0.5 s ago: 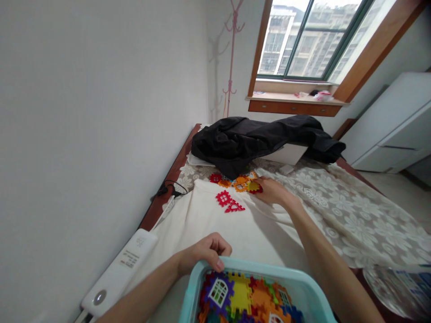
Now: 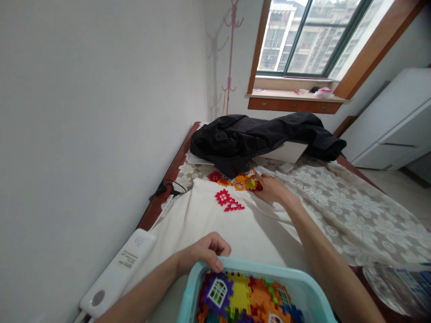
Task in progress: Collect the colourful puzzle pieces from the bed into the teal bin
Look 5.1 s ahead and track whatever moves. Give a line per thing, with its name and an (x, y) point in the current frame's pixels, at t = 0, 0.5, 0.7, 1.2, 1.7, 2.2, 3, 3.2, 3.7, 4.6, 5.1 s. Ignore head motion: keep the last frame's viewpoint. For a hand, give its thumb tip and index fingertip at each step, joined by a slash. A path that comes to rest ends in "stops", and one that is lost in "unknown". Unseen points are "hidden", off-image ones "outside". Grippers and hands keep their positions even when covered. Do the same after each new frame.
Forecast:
teal plastic bin: (256, 294) (257, 294) (256, 295) (256, 296) (233, 301) (255, 296) (255, 296) (255, 295) (254, 297) stops
handful of yellow and red puzzle pieces: (254, 185) (255, 185) (253, 186) (262, 177) (238, 306) hidden hidden hidden hidden hidden hidden
red puzzle pieces: (228, 201) (228, 201) (228, 201) (228, 201) (228, 201) (228, 201) (235, 205) (238, 210) (234, 240) (235, 249) (258, 183)
right hand: (252, 190)/(252, 180) (257, 190)/(253, 177) (254, 190)/(250, 183) (263, 181)/(262, 176) outside (230, 192)/(227, 192) (238, 202)/(239, 203) (243, 215)/(238, 206) (240, 252)/(219, 233) (245, 255)/(232, 245) (262, 186)/(255, 180)

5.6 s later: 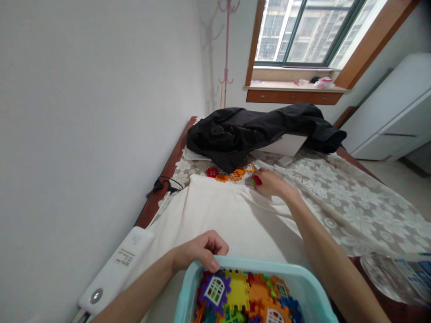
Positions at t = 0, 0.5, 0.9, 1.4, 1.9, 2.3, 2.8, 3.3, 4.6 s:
teal plastic bin: (254, 293) (253, 293) (253, 292) (253, 292) (252, 293) (253, 293) (252, 286) (241, 264) (241, 264)
red puzzle pieces: (257, 180) (256, 180) (244, 177) hidden hidden hidden (263, 184) stops
lime green puzzle piece: (253, 182) (245, 179) (239, 176) hidden hidden hidden hidden hidden hidden
left hand: (217, 277)/(209, 265) (217, 277)/(209, 265) (217, 278)/(209, 265) (218, 276)/(209, 266) (217, 278)/(209, 266) (217, 278)/(209, 266) (216, 277)/(209, 267) (217, 216)/(206, 229) (209, 145)/(207, 146)
right hand: (258, 186)/(254, 182) (256, 184)/(253, 180) (241, 176)/(238, 171) (239, 181)/(238, 175) (243, 181)/(243, 176) (250, 177)/(252, 171) (247, 173)/(248, 169) (246, 172)/(248, 167) (245, 170)/(248, 165)

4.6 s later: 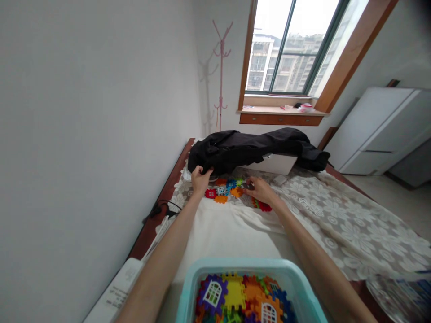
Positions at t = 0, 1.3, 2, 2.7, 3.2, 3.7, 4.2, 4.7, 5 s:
stack of green and mixed puzzle pieces: (232, 187) (232, 187) (226, 187) (220, 187) (219, 184) (216, 188) (223, 192) stops
right hand: (244, 190)/(247, 185) (232, 187)/(232, 181) unknown

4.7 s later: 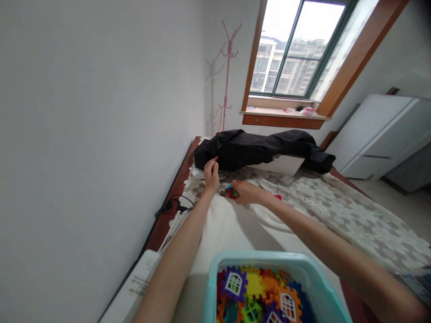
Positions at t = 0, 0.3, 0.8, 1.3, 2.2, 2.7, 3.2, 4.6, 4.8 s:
stack of green and mixed puzzle pieces: (232, 192) (231, 192) (229, 185) (231, 181) (232, 185) (233, 187) (267, 196) (283, 268) outside
right hand: (237, 196)/(234, 190) (235, 197)/(230, 190) (233, 189)/(228, 182) (236, 187)/(230, 178) (235, 190)/(230, 186) (232, 190)/(233, 186) (271, 201)/(264, 194) (278, 292)/(262, 255) outside/(245, 316)

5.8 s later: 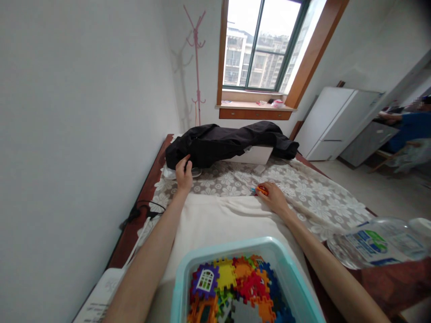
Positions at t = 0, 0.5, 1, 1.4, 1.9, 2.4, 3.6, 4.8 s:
black jacket: (226, 142) (226, 142) (226, 142) (226, 142) (227, 142) (227, 142) (227, 143) (236, 146)
bunch of orange, red and blue puzzle pieces: (261, 191) (261, 190) (258, 188) (260, 187) (278, 183) (267, 276) (239, 292) hidden
left hand: (189, 162)/(190, 156) (190, 162)/(191, 156) (190, 162)/(190, 157) (190, 162)/(191, 156) (190, 162)/(191, 157) (190, 162)/(191, 157) (191, 162)/(192, 157) (198, 220)/(208, 215)
right hand: (257, 190)/(256, 188) (258, 192)/(257, 187) (257, 191)/(256, 186) (257, 190)/(258, 184) (273, 177)/(273, 177) (250, 288)/(241, 271) (268, 219)/(261, 219) (284, 262)/(270, 259)

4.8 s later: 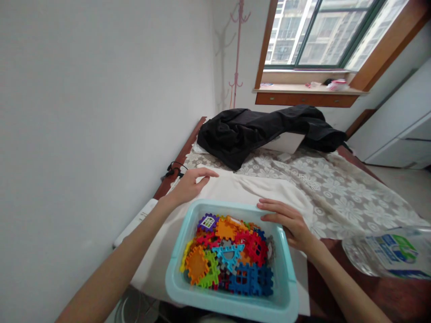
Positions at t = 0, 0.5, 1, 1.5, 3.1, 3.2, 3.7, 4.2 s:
teal plastic bin: (231, 259) (231, 259) (242, 260) (241, 242) (242, 189) (241, 191) (239, 187) (238, 189)
left hand: (208, 179)/(217, 179) (187, 237)/(196, 208) (180, 253)/(195, 211) (200, 206)/(207, 203) (216, 193)/(220, 179) (216, 196)/(219, 181) (216, 196)/(213, 179) (213, 193)/(214, 180)
right hand: (271, 227)/(259, 222) (268, 246)/(262, 216) (268, 242)/(258, 212) (272, 228)/(257, 214) (270, 198)/(270, 181) (270, 200)/(271, 181) (259, 208)/(265, 181) (260, 207)/(269, 180)

